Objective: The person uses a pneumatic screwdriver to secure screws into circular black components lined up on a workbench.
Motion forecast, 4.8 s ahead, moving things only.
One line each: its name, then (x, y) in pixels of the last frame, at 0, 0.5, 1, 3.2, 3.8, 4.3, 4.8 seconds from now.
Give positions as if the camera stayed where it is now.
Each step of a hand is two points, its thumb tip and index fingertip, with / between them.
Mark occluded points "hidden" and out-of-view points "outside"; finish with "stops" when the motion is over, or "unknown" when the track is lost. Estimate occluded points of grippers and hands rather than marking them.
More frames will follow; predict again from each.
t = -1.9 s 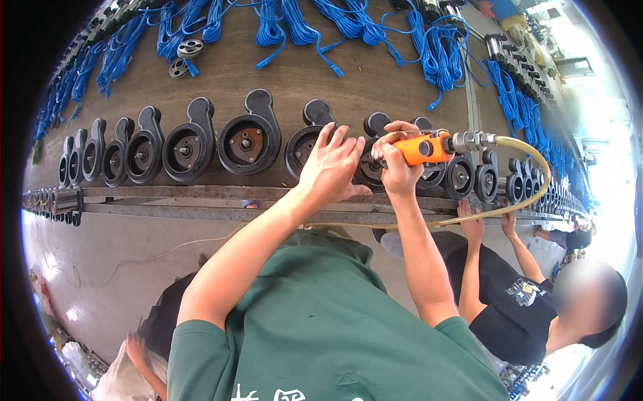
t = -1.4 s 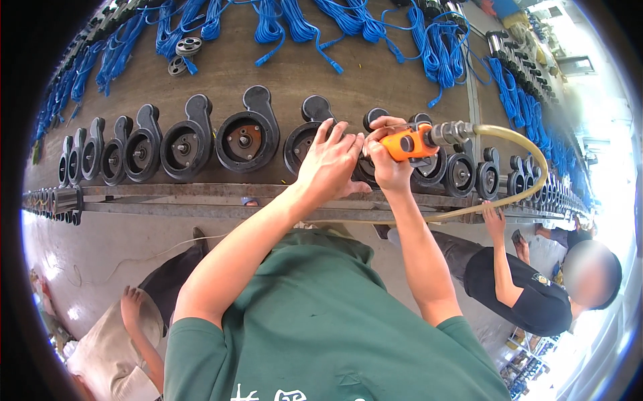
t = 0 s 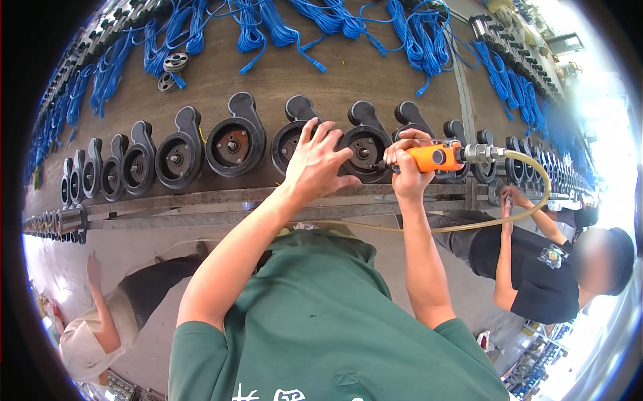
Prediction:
orange pneumatic screwdriver: (434, 157) (423, 163) (422, 159) (469, 125) (470, 126) (458, 121) (475, 148)
left hand: (354, 181)/(346, 156) (352, 182)/(349, 155) (356, 174)/(354, 150) (405, 162)/(397, 146) stops
right hand: (399, 150)/(403, 135) (382, 164)/(386, 154) (386, 155)/(388, 141) (443, 119)/(447, 110) (445, 120)/(449, 111) (428, 118)/(436, 108) (447, 143)/(450, 131)

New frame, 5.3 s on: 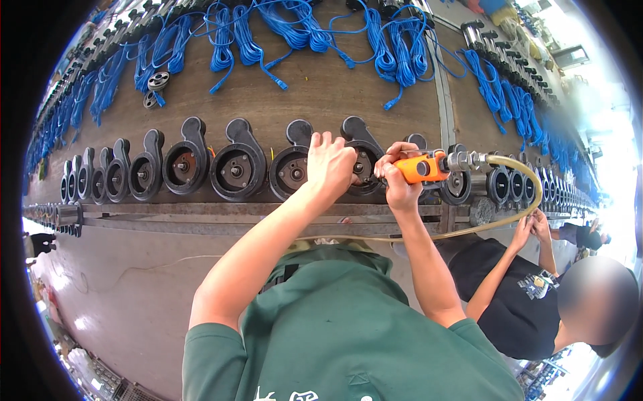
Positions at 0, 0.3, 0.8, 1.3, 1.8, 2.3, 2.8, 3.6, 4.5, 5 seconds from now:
orange pneumatic screwdriver: (421, 167) (413, 175) (420, 169) (400, 152) (385, 149) (423, 140) (415, 136) (423, 169) (412, 180) (488, 214)
left hand: (355, 181)/(350, 161) (354, 179)/(350, 161) (352, 190)/(342, 143) (348, 193)/(337, 146) (348, 192)/(337, 147) (348, 194)/(345, 165) (347, 194)/(341, 171) (348, 194)/(345, 169) (347, 195)/(346, 171) (397, 183)/(402, 170)
right hand: (387, 163)/(392, 151) (378, 169)/(385, 159) (383, 165)/(385, 151) (364, 150)/(367, 135) (347, 155)/(352, 144) (387, 136)/(388, 121) (382, 132)/(384, 119) (390, 163)/(394, 147) (375, 176)/(382, 164) (461, 195)/(463, 190)

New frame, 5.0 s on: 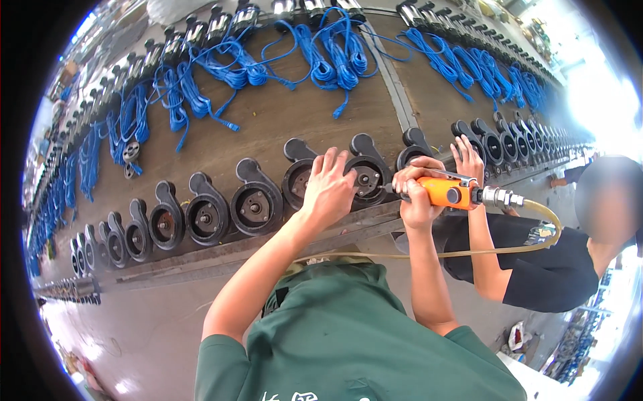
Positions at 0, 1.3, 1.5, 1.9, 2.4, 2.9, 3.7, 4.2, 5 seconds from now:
orange pneumatic screwdriver: (445, 191) (419, 171) (425, 158) (419, 149) (408, 144) (404, 145) (406, 141) (403, 135) (425, 166)
right hand: (409, 181)/(409, 175) (386, 165)/(392, 155) (391, 154)/(396, 146) (386, 146)/(392, 134) (374, 145)/(383, 133) (371, 147)/(381, 135) (373, 144)/(383, 132) (372, 142)/(378, 131) (392, 168)/(394, 154)

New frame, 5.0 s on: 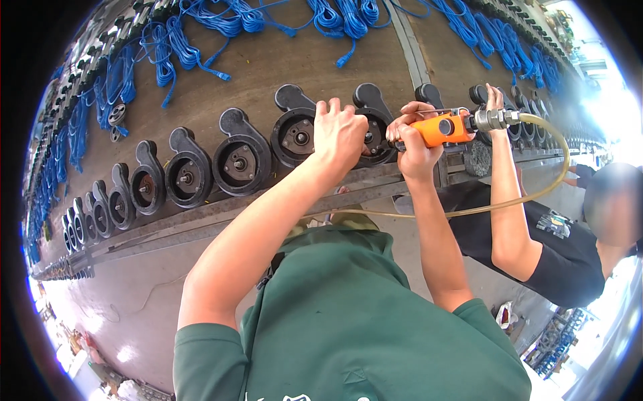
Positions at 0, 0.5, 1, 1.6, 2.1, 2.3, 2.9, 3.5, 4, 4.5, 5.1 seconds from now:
orange pneumatic screwdriver: (442, 128) (429, 136) (424, 144) (412, 117) (398, 114) (398, 114) (444, 140) (426, 152) (434, 144) (437, 105) (482, 135)
left hand: (361, 151)/(354, 133) (362, 154)/(357, 127) (352, 164)/(343, 114) (354, 165)/(345, 114) (372, 193)/(352, 179) (363, 157)/(353, 169) (361, 151)/(358, 164) (362, 151)/(359, 164) (366, 152)/(360, 157) (377, 152)/(366, 143) (389, 181)/(381, 185)
right hand: (403, 125)/(406, 110) (389, 133)/(396, 117) (385, 138)/(388, 124) (369, 114)/(375, 98) (356, 118)/(362, 104) (355, 119)/(361, 103) (406, 135)/(409, 116) (384, 144)/(392, 134) (391, 138)/(391, 126) (399, 102)/(401, 86) (440, 113)/(438, 116)

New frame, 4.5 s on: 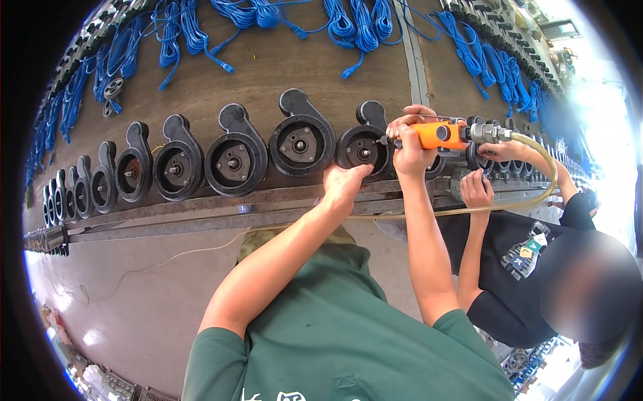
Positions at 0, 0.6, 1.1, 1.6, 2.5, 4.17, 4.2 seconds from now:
orange pneumatic screwdriver: (439, 134) (478, 169) (496, 212) (483, 173) (486, 150) (480, 171) (481, 171)
left hand: (371, 169)/(361, 158) (380, 199)/(371, 202) (410, 162)/(412, 137) (408, 166)/(410, 143) (411, 163)/(405, 149) stops
right hand: (403, 126)/(409, 110) (442, 144)/(441, 146) (473, 190)/(482, 180) (460, 155)/(464, 149) (462, 135)/(470, 125) (456, 158)/(463, 147) (456, 159)/(463, 147)

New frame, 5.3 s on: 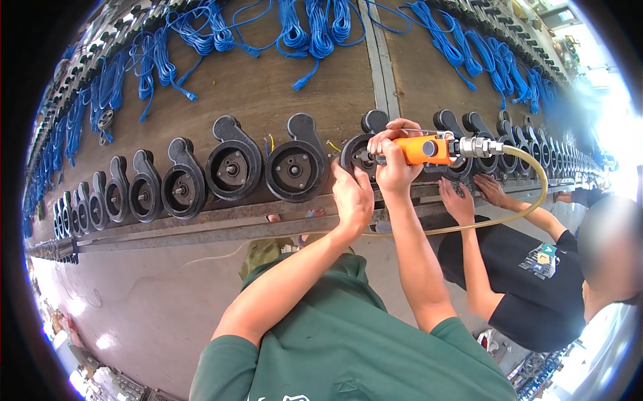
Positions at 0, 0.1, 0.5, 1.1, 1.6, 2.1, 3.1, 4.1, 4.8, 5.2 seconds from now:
orange pneumatic screwdriver: (425, 149) (422, 147) (401, 139) (402, 135) (396, 127) (444, 176) (425, 181) (398, 149) (439, 140) (434, 144)
left hand: (357, 168)/(337, 157) (358, 169)/(339, 159) (359, 166)/(336, 157) (361, 167)/(338, 159) (359, 164)/(334, 157) (352, 190)/(345, 182) (365, 185)/(357, 169) (365, 182)/(355, 169) (356, 154)/(339, 155) (356, 154)/(340, 152)
right hand: (388, 140)/(392, 124) (384, 140)/(388, 124) (362, 140)/(368, 126) (361, 138)/(367, 127) (361, 134)/(364, 115) (407, 165)/(410, 150) (385, 170)/(395, 159) (359, 146)/(364, 134) (403, 132)/(409, 119) (396, 133)/(405, 125)

